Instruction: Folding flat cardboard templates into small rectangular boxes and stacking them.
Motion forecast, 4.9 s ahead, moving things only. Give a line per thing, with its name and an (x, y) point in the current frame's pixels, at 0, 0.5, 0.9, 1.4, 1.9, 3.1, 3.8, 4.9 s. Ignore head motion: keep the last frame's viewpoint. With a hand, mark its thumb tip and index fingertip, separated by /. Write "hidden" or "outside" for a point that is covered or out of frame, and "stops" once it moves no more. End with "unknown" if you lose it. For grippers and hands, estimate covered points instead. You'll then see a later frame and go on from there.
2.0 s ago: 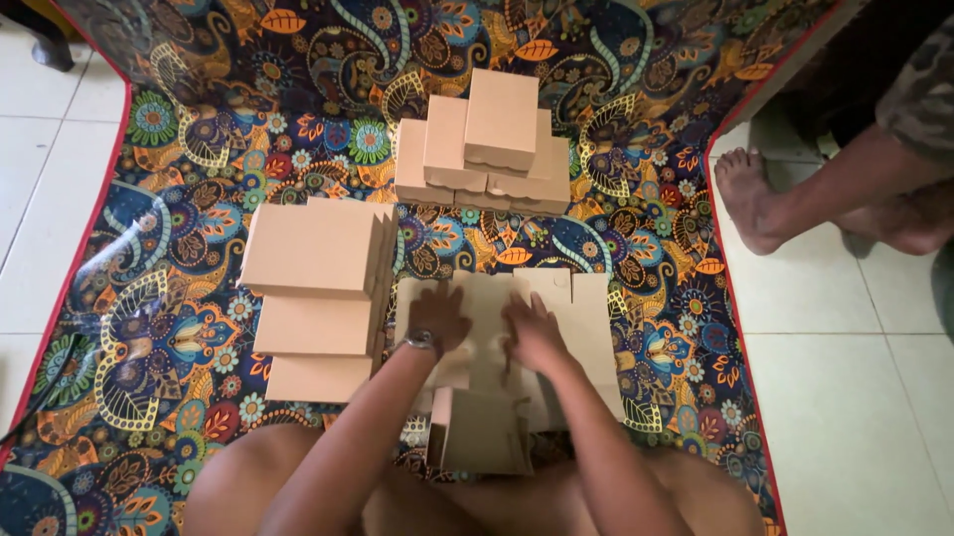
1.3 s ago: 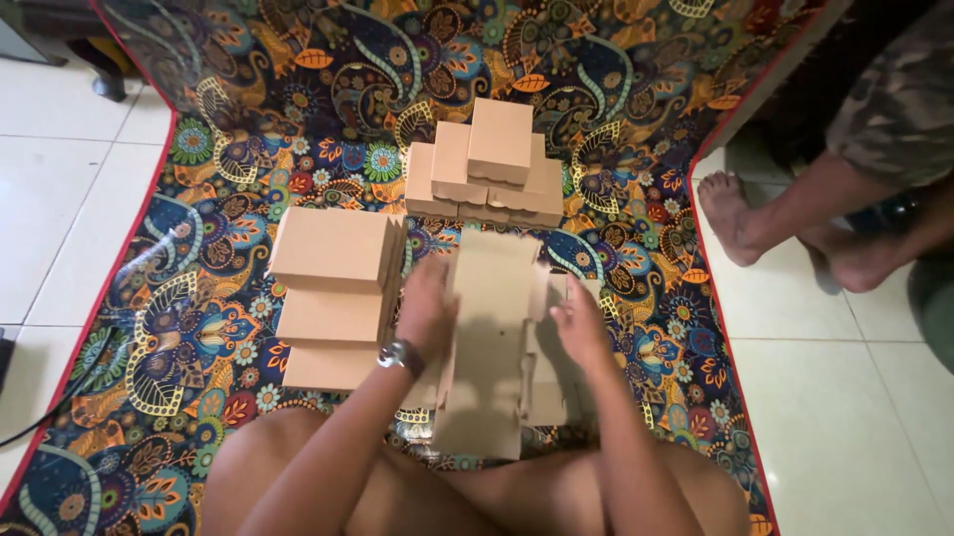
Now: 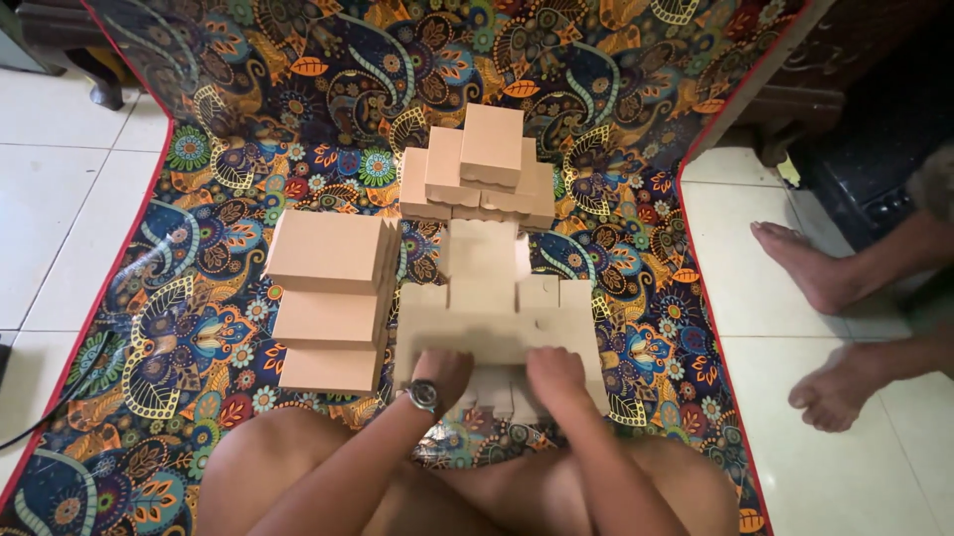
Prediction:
brown cardboard box template: (486, 316) (490, 320) (491, 321) (491, 322) (490, 324) (494, 314) (491, 332) (492, 345)
left hand: (454, 370)/(455, 377) (458, 359)/(458, 359) (463, 361)/(473, 352) (468, 372)/(466, 362) (450, 386)/(460, 351) (469, 351)/(472, 305) (457, 323)/(431, 288) (456, 294)/(472, 292)
right hand: (542, 366)/(539, 373) (528, 371)/(523, 367) (520, 366)/(501, 346) (519, 376)/(503, 356) (520, 390)/(513, 367) (501, 357)/(511, 306) (526, 329)/(540, 313) (556, 304)/(531, 290)

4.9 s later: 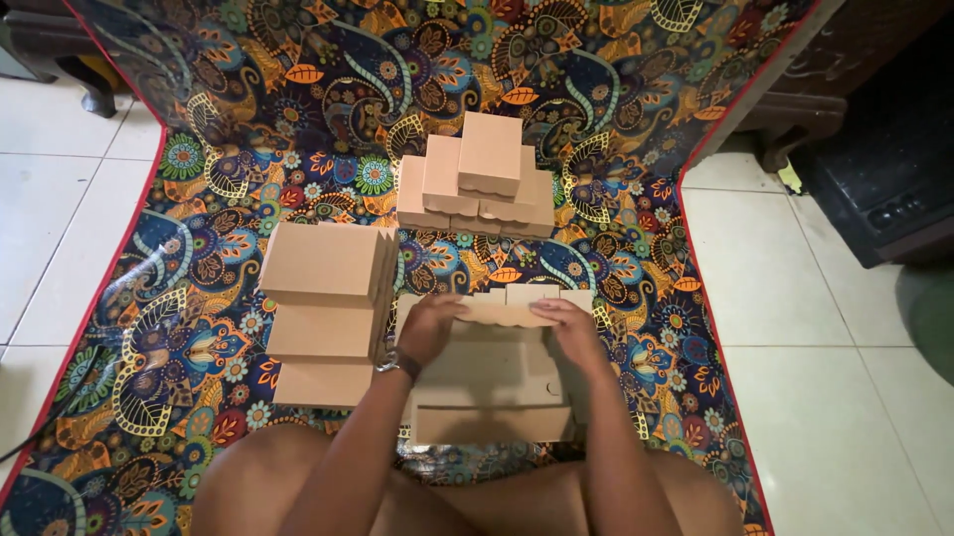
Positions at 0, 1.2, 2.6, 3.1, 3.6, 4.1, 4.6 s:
brown cardboard box template: (490, 365) (488, 359) (496, 354) (496, 343) (491, 345) (502, 358) (497, 327)
left hand: (454, 312)/(470, 310) (457, 348)/(467, 333) (448, 315)/(454, 282) (449, 344)/(434, 323) (441, 360)/(423, 351) (444, 361)/(436, 355) (458, 365)/(452, 352)
right hand: (555, 323)/(530, 308) (523, 384)/(519, 341) (645, 505)/(561, 426) unknown

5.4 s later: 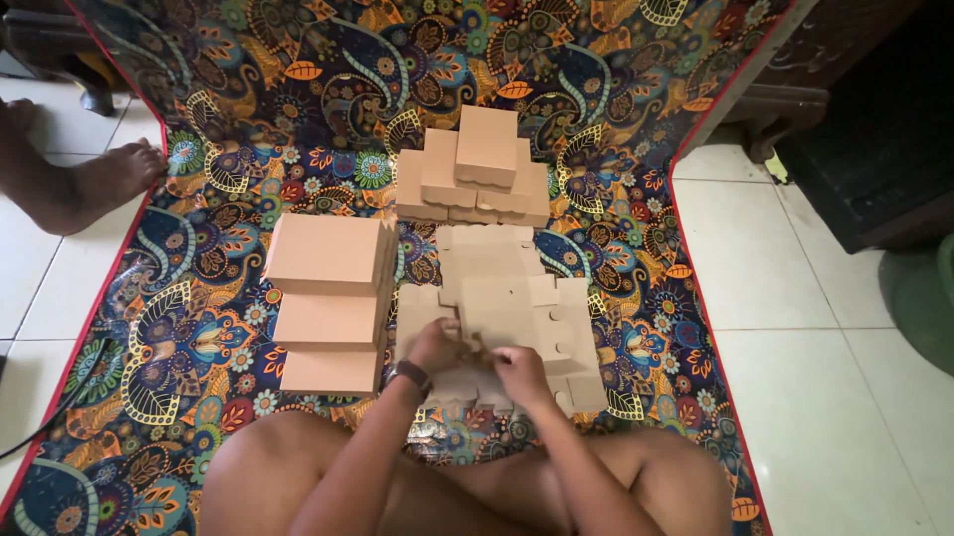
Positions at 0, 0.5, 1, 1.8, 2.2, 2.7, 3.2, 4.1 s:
left hand: (470, 355)/(462, 329) (481, 353)/(471, 330) (482, 360)/(478, 359) (449, 332)/(441, 311) (525, 360)/(513, 349) (501, 347)/(501, 345) (504, 359)/(514, 343) (485, 336)/(474, 291)
right hand: (493, 359)/(488, 359) (497, 353)/(492, 352) (508, 364)/(492, 337) (549, 345)/(564, 339) (547, 343)/(546, 348) (524, 343)/(519, 347) (513, 349)/(513, 354) (550, 365)/(551, 350)

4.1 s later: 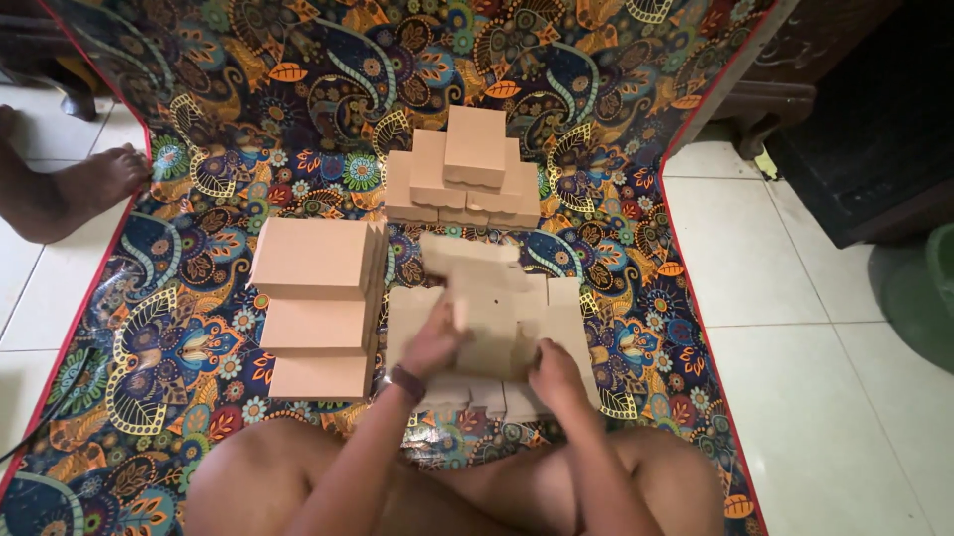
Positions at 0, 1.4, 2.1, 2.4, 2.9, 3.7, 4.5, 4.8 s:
brown cardboard box template: (489, 310) (525, 328) (516, 329) (505, 326) (482, 313) (468, 333) (475, 324) (491, 324)
left hand: (471, 339)/(459, 294) (484, 343)/(478, 344) (498, 347)/(485, 342) (486, 331)/(482, 342) (456, 314)/(436, 307) (484, 337)/(491, 322) (506, 360)/(511, 336) (502, 347)/(499, 331)
right hand: (537, 366)/(538, 351) (490, 341)/(489, 341) (496, 344)/(490, 346) (491, 341)/(488, 343) (531, 328)/(542, 326) (518, 346)/(517, 352) (512, 341)/(518, 340) (514, 334)/(534, 328)

